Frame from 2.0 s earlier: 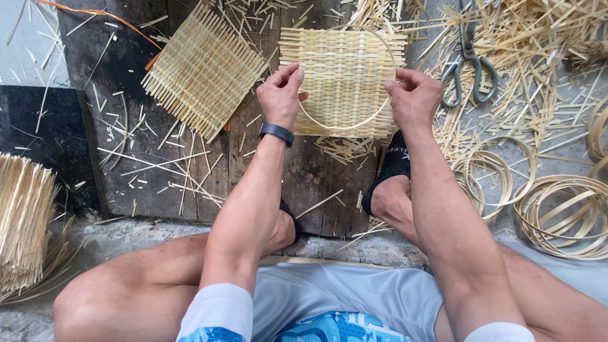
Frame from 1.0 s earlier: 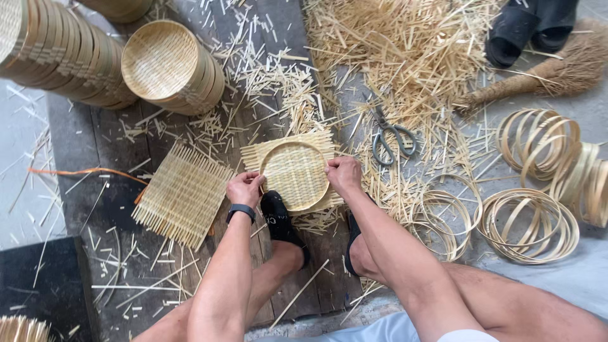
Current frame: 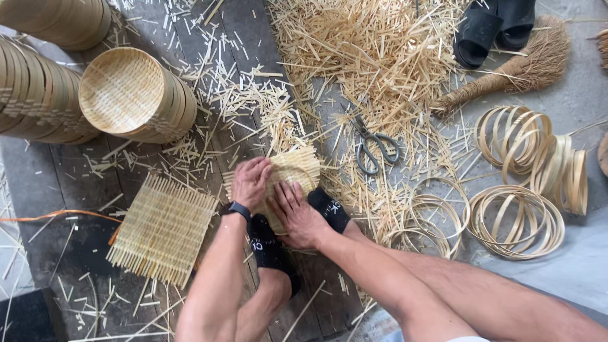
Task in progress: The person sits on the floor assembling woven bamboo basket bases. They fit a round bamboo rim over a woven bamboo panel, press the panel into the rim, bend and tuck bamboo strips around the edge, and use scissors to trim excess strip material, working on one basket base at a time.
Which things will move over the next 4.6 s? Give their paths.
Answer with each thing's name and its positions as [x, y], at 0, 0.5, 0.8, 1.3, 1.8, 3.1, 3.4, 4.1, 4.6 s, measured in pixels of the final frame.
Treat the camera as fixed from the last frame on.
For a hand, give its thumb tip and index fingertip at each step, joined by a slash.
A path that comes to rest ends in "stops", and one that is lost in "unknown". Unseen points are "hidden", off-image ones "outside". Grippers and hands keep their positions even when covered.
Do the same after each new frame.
woven bamboo panel: [280, 185] [285, 198] [282, 205] [284, 195] [285, 202] [289, 197] stops
large metal scissors: [369, 139] [369, 139] [369, 139] [365, 138] [361, 137] [344, 193] [350, 182] [337, 174] [337, 173]
round wooden mold with knob: hidden hidden hidden hidden [285, 202] [290, 196] stops
left hand: [270, 166]/[268, 158] [271, 166]/[273, 166] [271, 168]/[273, 170] [288, 180]/[269, 173] [297, 229]/[283, 212] [312, 204]/[282, 174] [311, 207]/[288, 172] [313, 208]/[294, 170] [321, 207]/[290, 171]
right hand: [277, 240]/[269, 195] [277, 207]/[277, 179] [282, 162]/[286, 170] [345, 150]/[350, 148] [364, 174]/[376, 157] [351, 202]/[360, 197] [354, 194]/[368, 177] [355, 173]/[358, 169] [351, 174]/[356, 169]

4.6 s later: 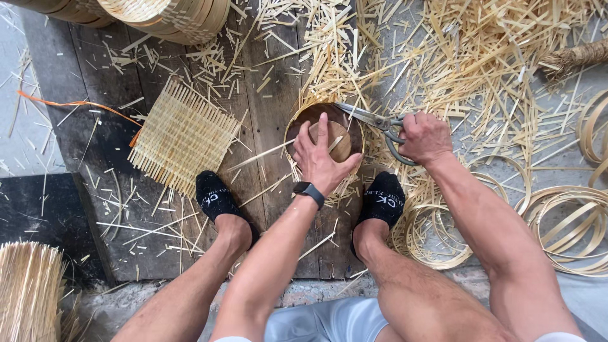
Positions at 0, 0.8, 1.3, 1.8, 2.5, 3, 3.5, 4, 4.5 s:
woven bamboo panel: [325, 141] [323, 143] [325, 145] [326, 147] [324, 141] [327, 144] [324, 146] [325, 149] [323, 154]
round bamboo rim: [325, 141] [323, 143] [325, 145] [326, 147] [324, 141] [327, 144] [324, 146] [325, 149] [323, 154]
large metal scissors: [385, 124] [385, 124] [388, 118] [393, 134] [390, 127] [379, 123] [379, 124] [381, 127] [409, 105]
round wooden mold with knob: [326, 141] [325, 143] [326, 145] [328, 148] [326, 142] [329, 144] [326, 145] [326, 148] [326, 154]
left hand: [355, 162]/[330, 113] [339, 171]/[343, 125] [348, 171]/[339, 122] [350, 168]/[347, 128] [342, 165]/[336, 119] [347, 165]/[335, 115] [342, 169]/[347, 128] [329, 177]/[351, 144] [331, 181]/[354, 154]
right hand: [402, 130]/[410, 125] [403, 129]/[414, 125] [394, 136]/[419, 116] [400, 153]/[421, 135] [404, 135]/[415, 126] [395, 139]/[410, 122] [399, 131]/[407, 123] [399, 135]/[410, 123] [421, 125]/[437, 120]

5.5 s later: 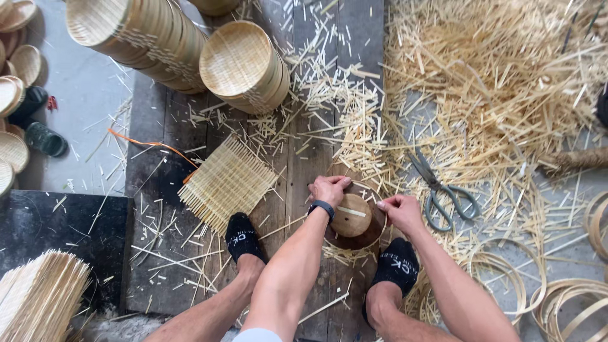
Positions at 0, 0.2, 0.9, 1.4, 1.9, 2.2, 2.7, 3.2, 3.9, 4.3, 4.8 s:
woven bamboo panel: [354, 217] [351, 215] [347, 218] [337, 219] [322, 216] [323, 214] [334, 136] [230, 50] [227, 49] [233, 74] [233, 74]
round bamboo rim: [354, 217] [351, 215] [347, 218] [337, 219] [322, 216] [323, 214] [334, 136] [230, 50] [227, 49] [233, 74] [233, 74]
woven bamboo panel: [228, 183] [228, 183] [228, 183] [228, 183] [228, 183] [228, 183] [228, 183] [228, 183] [228, 183] [228, 183] [203, 158]
round wooden mold with knob: [353, 217] [350, 214] [343, 214] [349, 220] [385, 226] [429, 216] [430, 209] [434, 210] [417, 196] [345, 202] [343, 200]
left hand: [348, 179]/[343, 179] [320, 189]/[314, 189] [325, 228]/[328, 227] [322, 220]/[319, 204] [293, 189]/[300, 201] [354, 220]/[340, 196] [314, 176]/[328, 169] [240, 89]/[253, 77] [273, 100]/[262, 74] [308, 191]/[302, 180] [222, 175]/[218, 158]
right hand: [379, 203]/[382, 206] [380, 221]/[380, 222] [370, 232]/[372, 233] [359, 227]/[382, 203] [408, 228]/[394, 214] [413, 224]/[451, 202] [415, 215]/[449, 188] [419, 215]/[454, 186] [428, 199]/[433, 179] [370, 208]/[368, 206] [381, 221]/[379, 221]

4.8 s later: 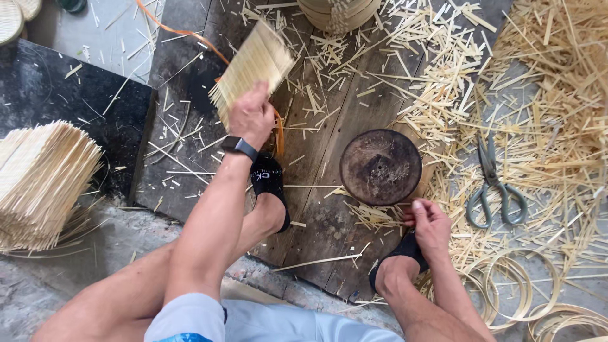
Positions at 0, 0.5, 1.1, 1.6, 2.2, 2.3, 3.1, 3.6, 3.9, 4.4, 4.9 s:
woven bamboo panel: [251, 73] [376, 172] [369, 172] [373, 183] [373, 174] [376, 175] [378, 174] [371, 173] [372, 178] [381, 201] [381, 201]
round bamboo rim: [522, 295] [522, 295] [522, 295] [522, 295] [522, 295] [522, 295] [522, 295] [522, 295] [520, 298] outside outside
orange plastic string: [201, 38] [201, 38] [215, 79] hidden hidden hidden hidden hidden hidden outside outside
left hand: [266, 101]/[268, 79] [370, 203]/[370, 176] [262, 118]/[254, 123] outside [328, 163]/[323, 159] [332, 165]/[327, 158] [351, 210]/[381, 185] [344, 216]/[370, 189] [346, 216]/[374, 184] [498, 259]/[500, 247] [411, 182]/[386, 232]
right hand: [416, 202]/[412, 201] [412, 189]/[418, 182] [404, 194]/[408, 186] [399, 192]/[401, 191] [403, 192]/[411, 184] [407, 193]/[414, 185] [406, 193]/[414, 186] [458, 219]/[472, 218] [477, 283]/[482, 283] [551, 303]/[571, 293] [413, 256]/[416, 256]

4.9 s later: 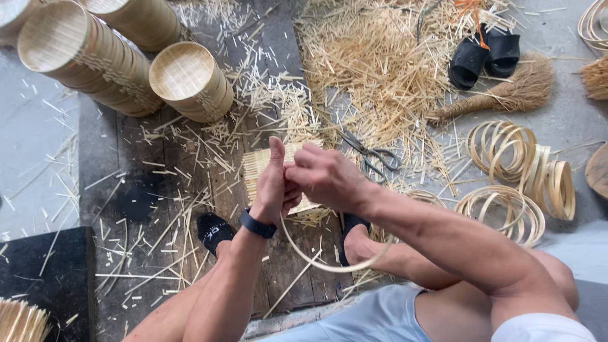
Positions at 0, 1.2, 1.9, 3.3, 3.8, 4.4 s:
woven bamboo panel: [275, 177] [291, 178] [290, 181] [288, 185] [295, 180] [298, 185]
round bamboo rim: [337, 220] [303, 185] [288, 178] [290, 185] [293, 182] [294, 180]
left hand: [270, 141]/[283, 182] [256, 152]/[259, 165] [263, 186]/[256, 179] [263, 191]/[259, 187] [277, 166]/[274, 158] [285, 161]/[286, 161]
right hand: [295, 176]/[295, 174] [328, 154]/[322, 163] [319, 171]/[322, 171] [318, 177]/[320, 174] [286, 218]/[280, 179] [287, 186]/[284, 170]

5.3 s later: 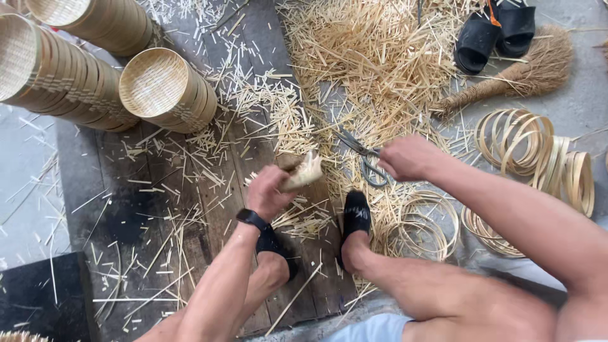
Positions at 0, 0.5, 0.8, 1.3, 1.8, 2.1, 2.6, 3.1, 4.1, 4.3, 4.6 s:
woven bamboo panel: [295, 175] [288, 196] [289, 187] [292, 187] [294, 189] [294, 187] [294, 189] [297, 191] [291, 195] [292, 195] [291, 189]
round bamboo rim: [295, 175] [288, 197] [289, 188] [292, 188] [294, 190] [294, 189] [295, 189] [297, 191] [291, 195] [292, 195] [291, 189]
large metal scissors: [367, 155] [364, 158] [369, 170] [337, 172] [343, 181] [340, 171] [336, 171] [334, 172] [339, 171] [332, 172] [329, 171]
left hand: [297, 190]/[285, 182] [310, 199]/[278, 176] [308, 194]/[285, 168] [318, 198]/[285, 171] [314, 202]/[289, 171] [318, 198]/[290, 171] [311, 208]/[298, 172] [315, 204]/[292, 171] [316, 204]/[288, 172] [312, 214]/[302, 175] [314, 206]/[294, 172]
right hand: [382, 165]/[394, 164] [367, 179]/[379, 160] [373, 187]/[372, 184] [344, 185]/[354, 169] [352, 192]/[359, 194] [346, 185]/[359, 169] [351, 183]/[362, 169] [350, 178]/[358, 168] [351, 181]/[361, 169] [349, 174]/[357, 171] [341, 182]/[353, 168]

